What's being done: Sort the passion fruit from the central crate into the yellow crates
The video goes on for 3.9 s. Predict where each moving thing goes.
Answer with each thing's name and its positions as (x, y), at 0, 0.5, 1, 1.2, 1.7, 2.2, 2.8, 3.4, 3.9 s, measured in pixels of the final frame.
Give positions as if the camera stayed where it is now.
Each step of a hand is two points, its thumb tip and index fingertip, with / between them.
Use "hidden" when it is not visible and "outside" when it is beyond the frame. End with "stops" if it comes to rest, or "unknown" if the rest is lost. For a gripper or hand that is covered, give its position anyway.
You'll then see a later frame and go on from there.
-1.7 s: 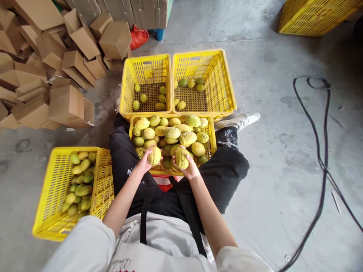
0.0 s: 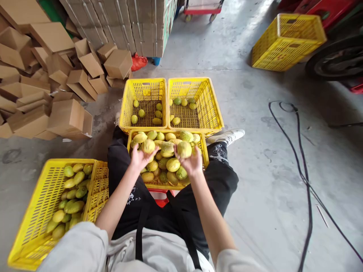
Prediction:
wrinkled yellow passion fruit: (148, 147) (144, 101) stops
large wrinkled yellow passion fruit: (184, 150) (177, 104) stops
yellow-green passion fruit: (152, 135) (152, 135) (152, 135) (152, 135) (152, 135) (154, 135) (155, 137) (151, 147) (150, 159)
left hand: (139, 143)/(151, 142) (137, 135)/(146, 134) (151, 169)/(152, 168) (152, 176)/(152, 173) (149, 143)/(153, 141) (156, 140)/(152, 132) (157, 140)/(152, 135) (153, 150)/(148, 145) (149, 159)/(152, 157)
right hand: (194, 145)/(184, 141) (194, 150)/(189, 145) (187, 167)/(186, 164) (186, 167)/(185, 165) (175, 144)/(174, 146) (158, 139)/(163, 135) (160, 139)/(163, 135) (158, 138)/(162, 134) (157, 137)/(162, 134)

